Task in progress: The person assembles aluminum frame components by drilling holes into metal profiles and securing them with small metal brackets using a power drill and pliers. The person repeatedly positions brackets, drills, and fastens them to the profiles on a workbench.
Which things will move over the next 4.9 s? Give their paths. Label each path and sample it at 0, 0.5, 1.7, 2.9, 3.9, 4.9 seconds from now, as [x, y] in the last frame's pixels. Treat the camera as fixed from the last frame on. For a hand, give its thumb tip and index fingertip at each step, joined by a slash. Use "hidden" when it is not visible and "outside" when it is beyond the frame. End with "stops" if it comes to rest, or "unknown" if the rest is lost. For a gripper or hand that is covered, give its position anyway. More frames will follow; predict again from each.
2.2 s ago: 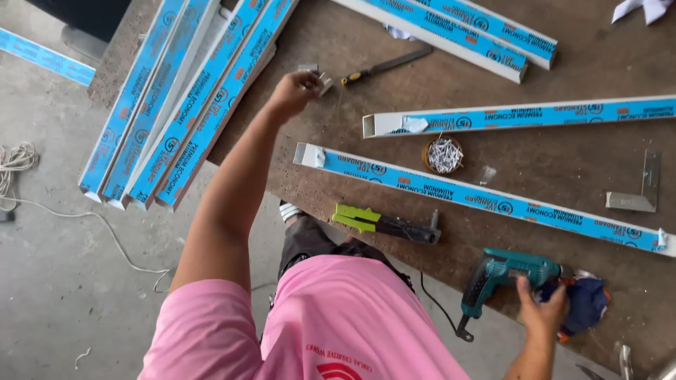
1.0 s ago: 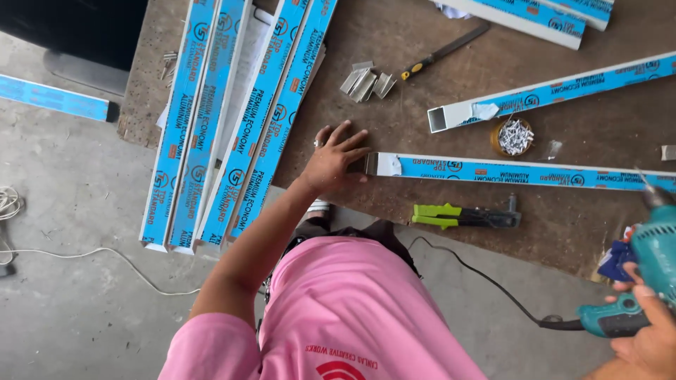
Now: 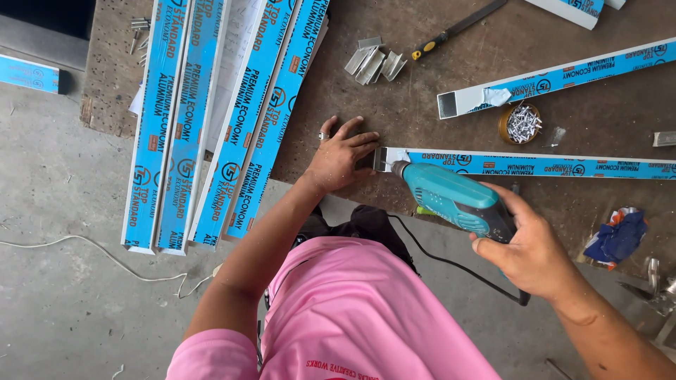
teal power drill: [456, 201] [450, 204] [435, 200] [437, 198] [674, 267] [582, 214]
left hand: [373, 173]/[379, 143] [373, 172]/[377, 143] [377, 172]/[379, 143] [378, 172]/[381, 144] [373, 173]/[378, 142] [371, 178]/[379, 158]
right hand: [475, 240]/[477, 189] [472, 241]/[468, 190] [474, 238]/[452, 176] [492, 231]/[448, 169] [663, 310]/[664, 267] [544, 225]/[591, 213]

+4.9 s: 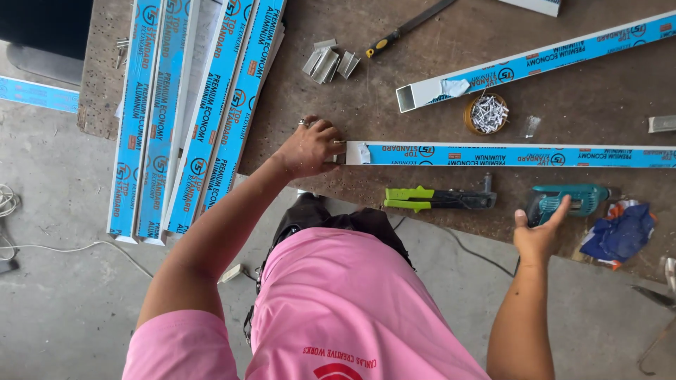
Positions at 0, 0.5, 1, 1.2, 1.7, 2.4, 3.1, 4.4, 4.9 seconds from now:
green-handled rivet pliers: [441, 198] [442, 195] [454, 203] [489, 233] [501, 272] [445, 217] [394, 199] [473, 213] [466, 204]
aluminum profile with blue film: [528, 156] [522, 152] [521, 151] [523, 151] [525, 154] [525, 154] [525, 154] [531, 140] [545, 140]
small metal bracket: [341, 153] [345, 149] [346, 148] [343, 149] [338, 148] [338, 148] [338, 148] [348, 145] [353, 161]
small white rivet: hidden hidden hidden hidden hidden [514, 144] [398, 121] hidden [521, 187]
left hand: [336, 170]/[342, 150] [339, 163]/[340, 150] [339, 161]/[340, 149] [341, 165]/[339, 147] [490, 117]/[499, 111] [496, 145]/[499, 142] [333, 165]/[341, 135] [354, 151]/[346, 147] [367, 157]/[361, 156]
right hand: [522, 213]/[571, 197] [426, 191]/[462, 188] [444, 189]/[469, 190] [483, 216]/[501, 225] [499, 289]/[497, 295] [459, 218]/[443, 229] [404, 180]/[390, 177] [474, 192]/[501, 209] [362, 163]/[366, 167]

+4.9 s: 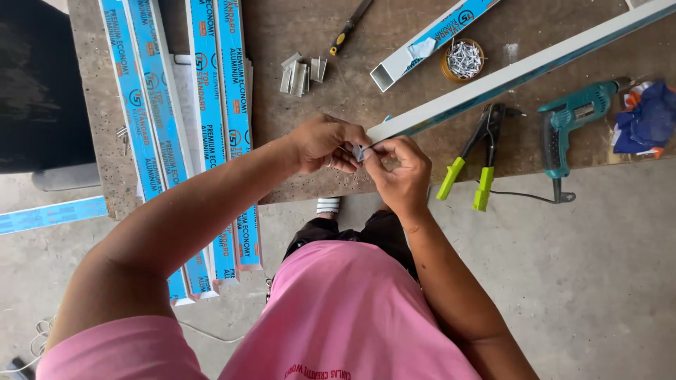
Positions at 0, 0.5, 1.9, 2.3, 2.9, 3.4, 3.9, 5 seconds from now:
green-handled rivet pliers: [475, 151] [475, 151] [475, 151] [475, 151] [474, 146] [430, 196] [413, 185] [417, 178]
aluminum profile with blue film: [533, 66] [535, 71] [542, 68] [533, 73] [530, 63] [535, 55] [538, 52] [548, 52]
small metal bracket: [359, 152] [366, 157] [375, 147] [374, 150] [376, 136] [382, 120] [383, 118] [389, 123]
small white rivet: [523, 114] [523, 114] [523, 114] [523, 114] [525, 116] [425, 127] [400, 117] [400, 117]
left hand: [371, 143]/[365, 145] [379, 148]/[374, 151] [391, 141]/[379, 145] [393, 141]/[380, 148] [384, 130]/[378, 135] [395, 111]/[383, 118] [402, 105]/[390, 113] [409, 109]/[396, 119]
right hand: [369, 150]/[373, 152] [374, 156]/[380, 157] [415, 151]/[417, 152] [383, 154]/[383, 157] [459, 143]/[499, 138] [411, 206]/[409, 182] [395, 196]/[391, 174] [390, 183]/[394, 177]

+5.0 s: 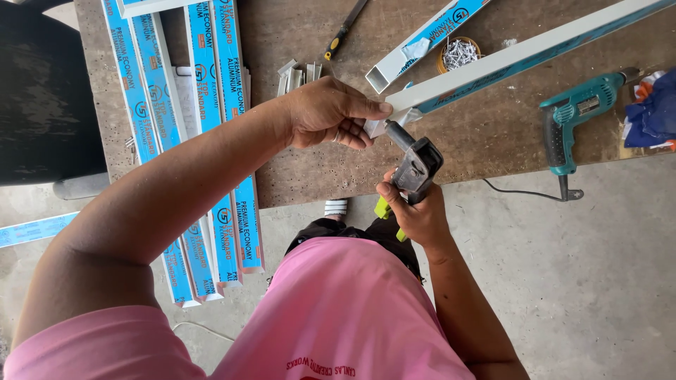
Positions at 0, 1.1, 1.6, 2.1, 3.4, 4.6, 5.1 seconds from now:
green-handled rivet pliers: [407, 182] [405, 176] [413, 196] [406, 179] [412, 168] [587, 140] [546, 99]
aluminum profile with blue film: [549, 46] [556, 42] [553, 47] [564, 49] [552, 43] [534, 82] [534, 82]
small metal bracket: [375, 128] [373, 129] [369, 133] [373, 136] [367, 127] [355, 156] [355, 156]
left hand: [393, 113]/[383, 123] [388, 113]/[383, 124] [381, 118]/[375, 129] [387, 122]/[378, 134] [377, 113]/[370, 124] [519, 48]/[518, 45] [519, 42]/[515, 37]
right hand: [382, 187]/[387, 180] [385, 190]/[387, 177] [392, 202]/[412, 190] [380, 193]/[411, 175] [385, 178]/[405, 161] [570, 139]/[555, 146] [531, 99]/[514, 112]

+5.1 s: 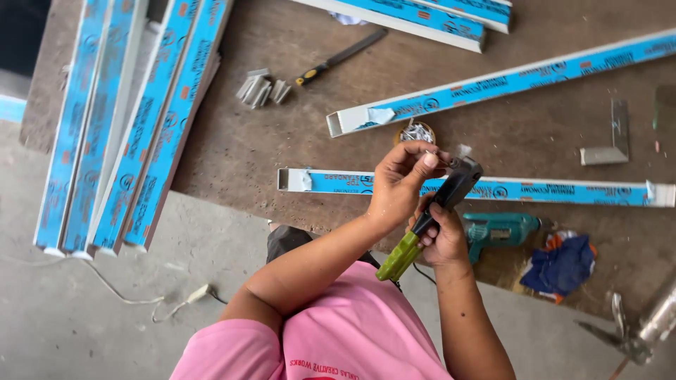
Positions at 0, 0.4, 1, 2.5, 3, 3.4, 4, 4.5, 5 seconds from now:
teal power drill: [494, 230] [494, 230] [494, 230] [517, 246] [339, 207] [313, 192] [307, 189] [279, 173] [274, 170]
green-handled rivet pliers: [433, 214] [414, 199] [436, 175] [454, 144] stops
aluminum profile with blue film: [481, 189] [481, 189] [481, 189] [482, 192] [486, 190] [487, 191] [487, 192] [522, 191] [545, 191]
small white rivet: [441, 160] [412, 124] [408, 121] [426, 107] stops
left hand: [435, 155]/[436, 148] [402, 141]/[403, 134] [385, 138]/[387, 143] [281, 199]/[274, 154] [279, 193]/[280, 165] [279, 192]/[280, 167] [279, 191]/[281, 164] [278, 193]/[280, 169] [281, 193]/[283, 170]
right hand: [434, 206]/[420, 209] [411, 188]/[414, 202] [432, 192]/[464, 195] [488, 244]/[537, 237] [332, 249]/[343, 188] [313, 224]/[313, 178] [309, 223]/[309, 176] [282, 199]/[289, 153] [281, 195]/[283, 151]

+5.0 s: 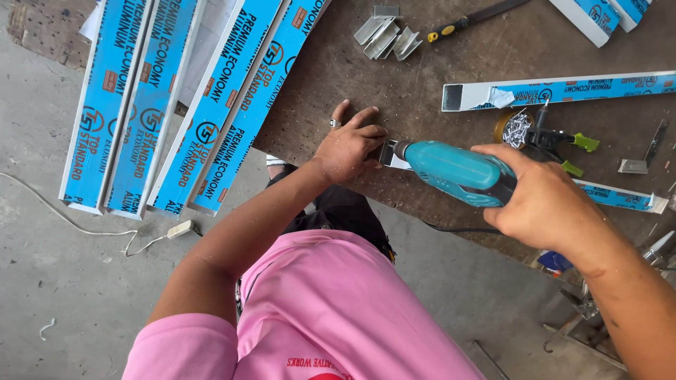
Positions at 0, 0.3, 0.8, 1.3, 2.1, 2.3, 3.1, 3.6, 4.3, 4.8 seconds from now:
teal power drill: [456, 173] [455, 178] [461, 180] [455, 183] [620, 258] [586, 275] [552, 248] stops
green-handled rivet pliers: [558, 145] [558, 145] [558, 145] [558, 145] [558, 145] [558, 145] [562, 144] [524, 278] [413, 252] [409, 245]
aluminum profile with blue film: [586, 191] [580, 189] [588, 193] [590, 196] [534, 187] [543, 189] [566, 194] [595, 194] [598, 213] [595, 210]
small metal bracket: [387, 154] [387, 153] [388, 155] [387, 154] [391, 158] [398, 157] [418, 171] [465, 183] [484, 214] [470, 209]
small white rivet: [547, 101] [547, 101] [547, 101] [547, 101] [547, 101] [547, 101] [543, 100] [584, 225] [445, 187] hidden
left hand: [378, 168]/[383, 142] [378, 166]/[383, 140] [380, 167]/[385, 141] [379, 166]/[385, 140] [380, 169]/[386, 139] [382, 172]/[395, 131] [403, 172]/[416, 144] [464, 155]/[445, 156] [486, 181]/[461, 179] [477, 179]/[451, 175]
right hand: [490, 214]/[474, 154] [489, 219]/[469, 155] [496, 222]/[475, 158] [491, 224]/[468, 157] [585, 284]/[607, 265] [540, 275]/[610, 278] [541, 154]/[564, 126] [482, 263]/[474, 244] [395, 245]/[394, 235] [392, 239]/[390, 244]

